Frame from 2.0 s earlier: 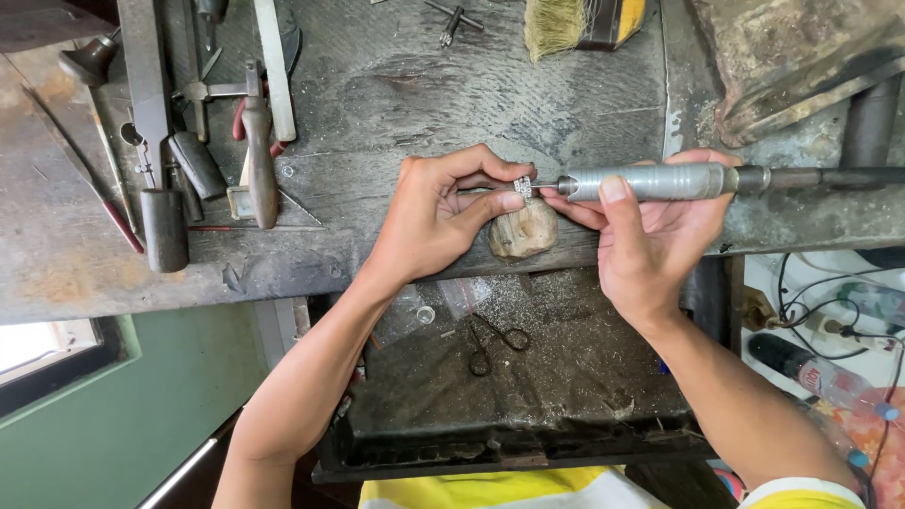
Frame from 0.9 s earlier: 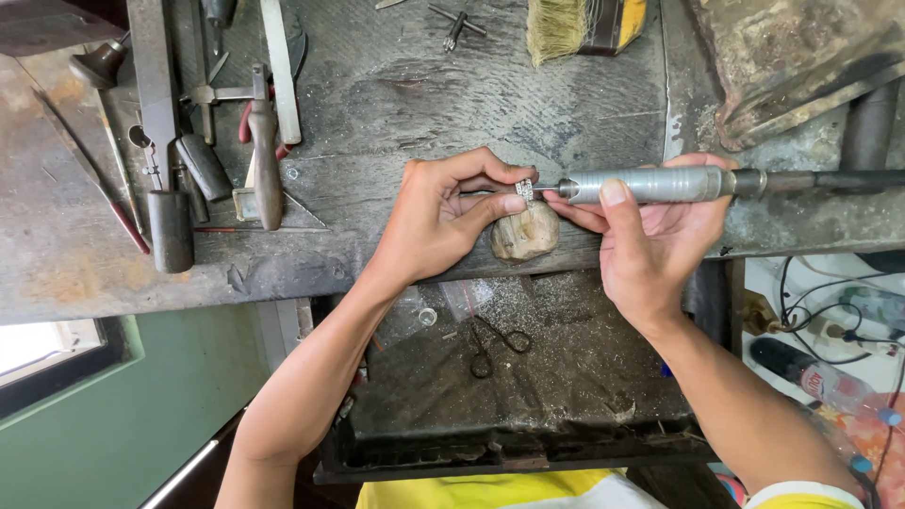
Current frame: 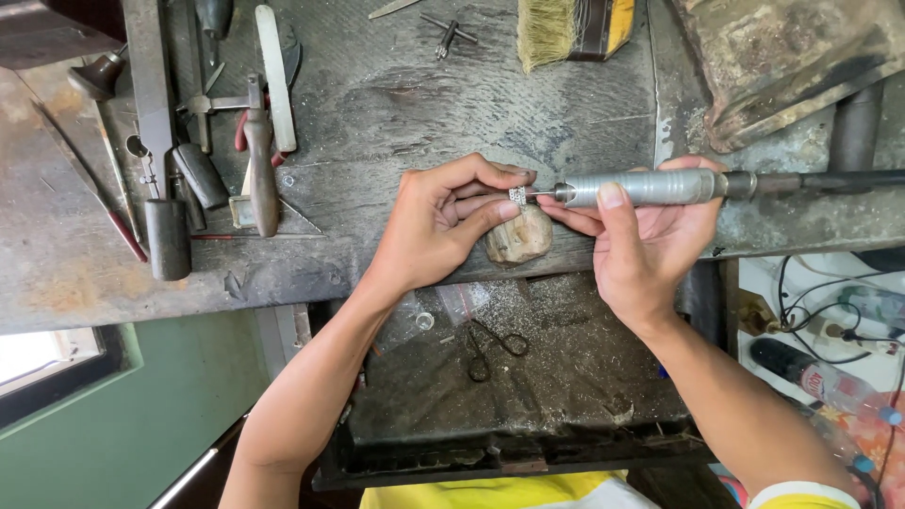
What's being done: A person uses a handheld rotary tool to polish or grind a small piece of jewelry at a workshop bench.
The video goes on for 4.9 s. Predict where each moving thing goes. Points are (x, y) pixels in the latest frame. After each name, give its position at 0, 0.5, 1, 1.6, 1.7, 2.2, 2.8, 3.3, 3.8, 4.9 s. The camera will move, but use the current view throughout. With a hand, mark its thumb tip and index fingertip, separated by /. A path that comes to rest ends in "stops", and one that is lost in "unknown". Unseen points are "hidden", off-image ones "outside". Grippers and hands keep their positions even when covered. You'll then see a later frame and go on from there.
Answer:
silver rotary tool handpiece: (643, 188) (640, 188) (635, 188) (636, 189) (636, 189) (648, 186) (690, 153) (740, 138) stops
paintbrush with yellow and black handle: (574, 28) (574, 28) (574, 28) (574, 28) (574, 28) (574, 28) (574, 28) (574, 28) (574, 28) (551, 6)
left hand: (517, 208)/(518, 191) (516, 210)/(515, 193) (517, 208)/(514, 194) (517, 208)/(512, 195) (518, 209)/(513, 196) (517, 208)/(511, 195) (516, 221)/(505, 195) (514, 221)/(495, 199) (516, 221)/(495, 201) (513, 207)/(503, 186)
right hand: (605, 189)/(659, 170) (602, 191)/(656, 170) (598, 191)/(655, 166) (598, 190)/(656, 168) (598, 190)/(654, 168) (609, 187)/(658, 168) (692, 172)/(678, 159) (785, 191)/(782, 202) (626, 308)/(673, 266) (564, 74)/outside

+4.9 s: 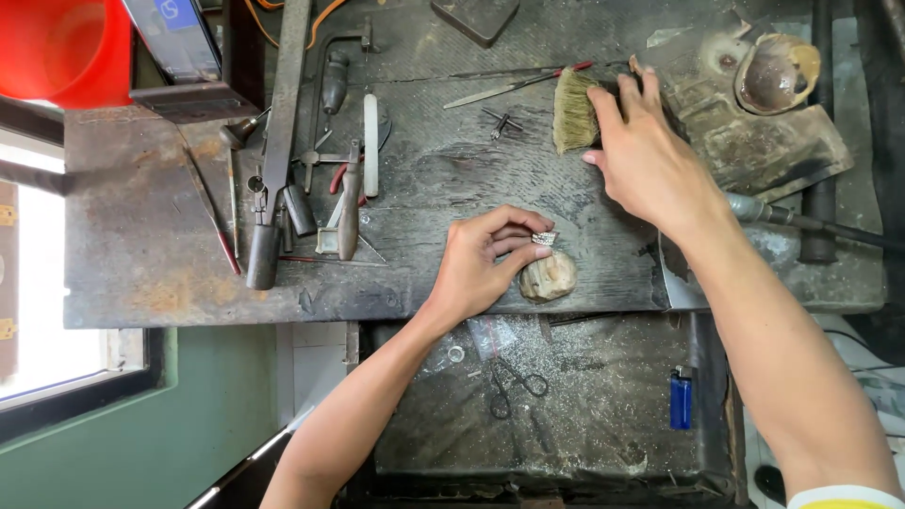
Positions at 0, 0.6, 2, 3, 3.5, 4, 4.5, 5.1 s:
small silver ring: (543, 239) (546, 241) hidden (544, 289) (560, 239) (566, 244) stops
paintbrush with yellow and black handle: (583, 110) (600, 161) (589, 367) (704, 252) (633, 51) stops
left hand: (549, 250)/(542, 232) (554, 252)/(547, 236) (544, 365)/(548, 357) (550, 305)/(538, 267) (564, 247)/(552, 206) (565, 253)/(554, 213) stops
right hand: (590, 156)/(598, 90) (610, 175)/(642, 136) (606, 385)/(619, 347) (698, 266)/(765, 242) (630, 175)/(641, 154) (581, 245)/(580, 238) stops

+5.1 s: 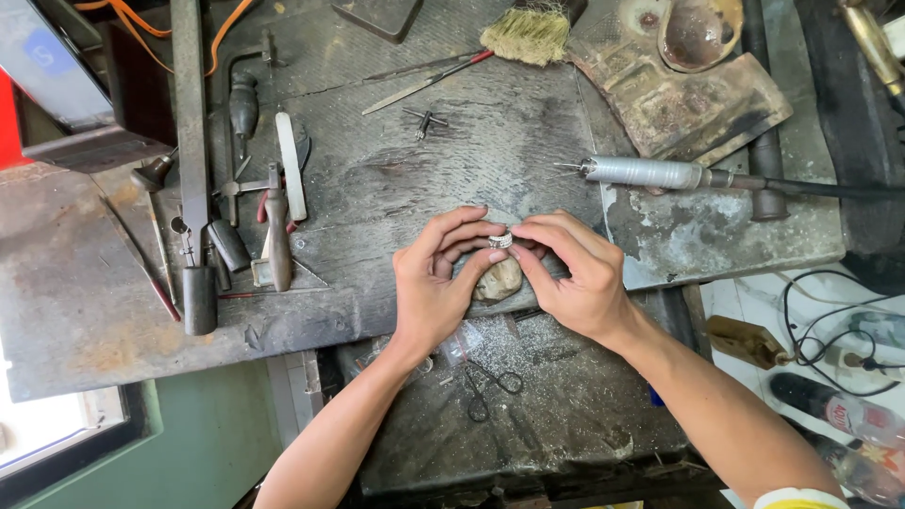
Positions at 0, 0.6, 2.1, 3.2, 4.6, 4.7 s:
smartphone: (48, 61) (48, 61) (6, 44) (33, 80) stops
left hand: (506, 250)/(487, 210) (208, 114)/(154, 97) (81, 57)/outside outside (510, 245)/(513, 225) (512, 248)/(513, 222)

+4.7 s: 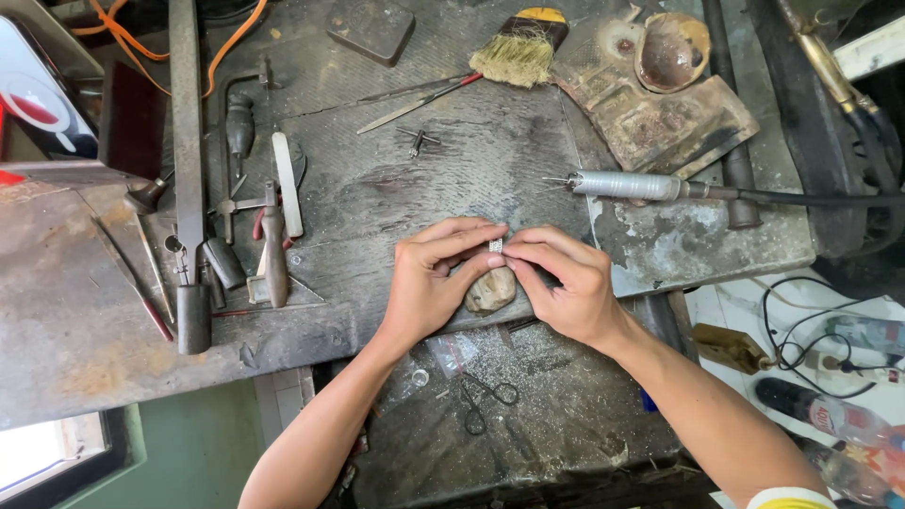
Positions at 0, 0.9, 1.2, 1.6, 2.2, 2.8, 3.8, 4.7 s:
small silver ring: (496, 246) (488, 245) (488, 250) (485, 260) (491, 257) stops
silver rotary tool handpiece: (626, 185) (626, 183) (632, 193) (644, 251) (584, 243) stops
left hand: (503, 255)/(502, 230) (489, 257)/(480, 212) (487, 260)/(492, 234) (488, 278)/(491, 253) (483, 270)/(486, 257) stops
right hand: (509, 250)/(502, 248) (603, 201)/(610, 169) (608, 214)/(608, 182) (607, 259)/(682, 238) (571, 245)/(608, 219) (566, 246)/(603, 224) (561, 242)/(596, 223) (560, 241)/(594, 222)

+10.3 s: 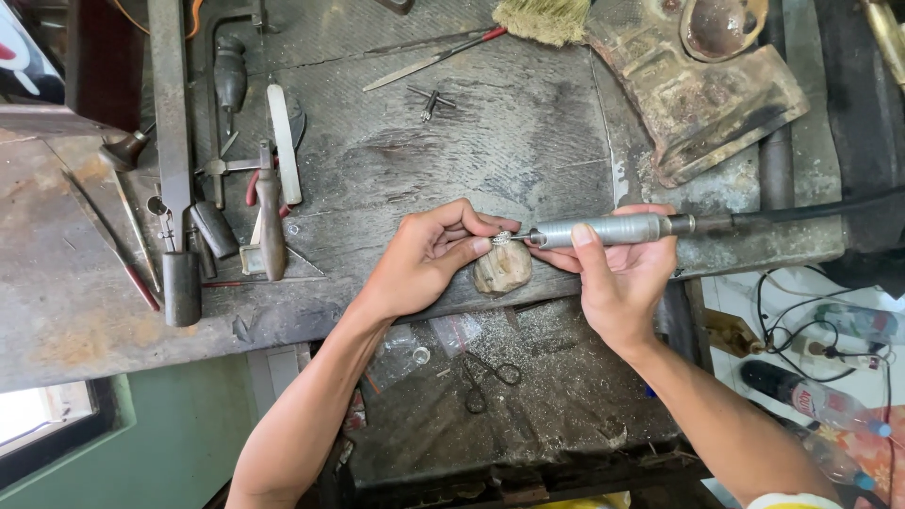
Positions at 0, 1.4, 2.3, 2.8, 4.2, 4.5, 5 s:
silver rotary tool handpiece: (600, 230) (602, 231) (600, 231) (601, 233) (602, 234) (617, 227) (618, 223)
right hand: (578, 225)/(610, 211) (580, 229)/(610, 212) (581, 228)/(610, 216) (581, 226)/(610, 216) (584, 231)/(621, 215) (610, 224)/(647, 205) (590, 227)/(644, 200)

